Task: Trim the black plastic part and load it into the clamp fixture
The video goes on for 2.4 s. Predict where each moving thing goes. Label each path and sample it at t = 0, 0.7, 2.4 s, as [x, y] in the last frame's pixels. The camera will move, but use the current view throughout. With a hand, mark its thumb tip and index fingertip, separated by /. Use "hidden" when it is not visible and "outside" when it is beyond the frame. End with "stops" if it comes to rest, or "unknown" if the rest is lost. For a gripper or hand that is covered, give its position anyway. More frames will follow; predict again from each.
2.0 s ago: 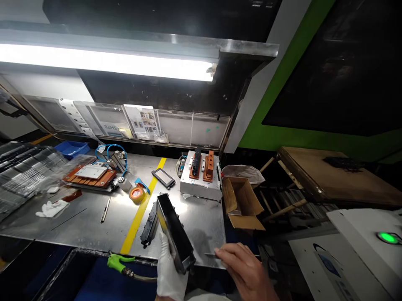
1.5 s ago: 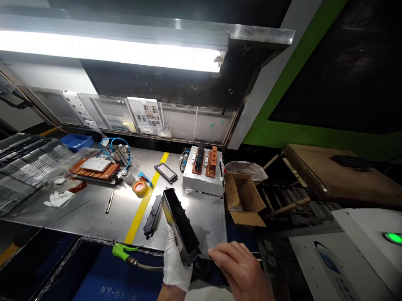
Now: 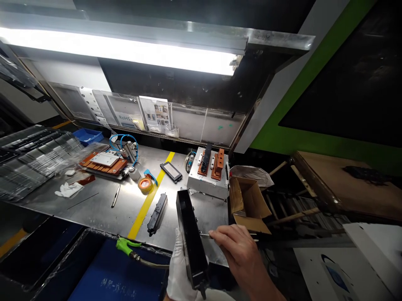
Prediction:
black plastic housing: [192, 239] [197, 244] [201, 241]
slim trimming knife: [207, 235] [207, 229] [233, 213]
left hand: [186, 230]/[192, 231] [187, 232]/[197, 233] [192, 236]/[203, 237]
right hand: [221, 238]/[209, 235] [220, 231]/[209, 228] [226, 211]/[229, 209]

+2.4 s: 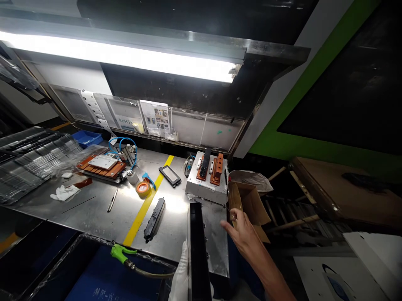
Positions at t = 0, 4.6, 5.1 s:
black plastic housing: [199, 251] [196, 233] [184, 228]
slim trimming knife: [232, 221] [225, 213] [210, 251]
left hand: [190, 245]/[201, 247] [182, 244]/[177, 237] [173, 238]/[175, 229]
right hand: [225, 219]/[228, 216] [219, 195]/[218, 198] [214, 260]/[208, 246]

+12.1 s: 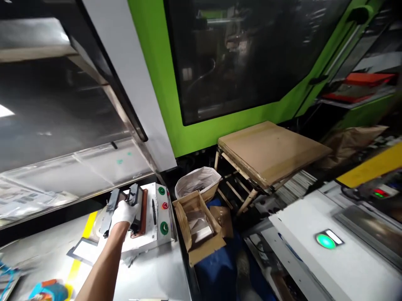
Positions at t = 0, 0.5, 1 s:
black plastic housing: [134, 207] [138, 204] [141, 201]
left hand: [142, 201]/[128, 205] [144, 198]/[133, 197] [134, 198]/[130, 202]

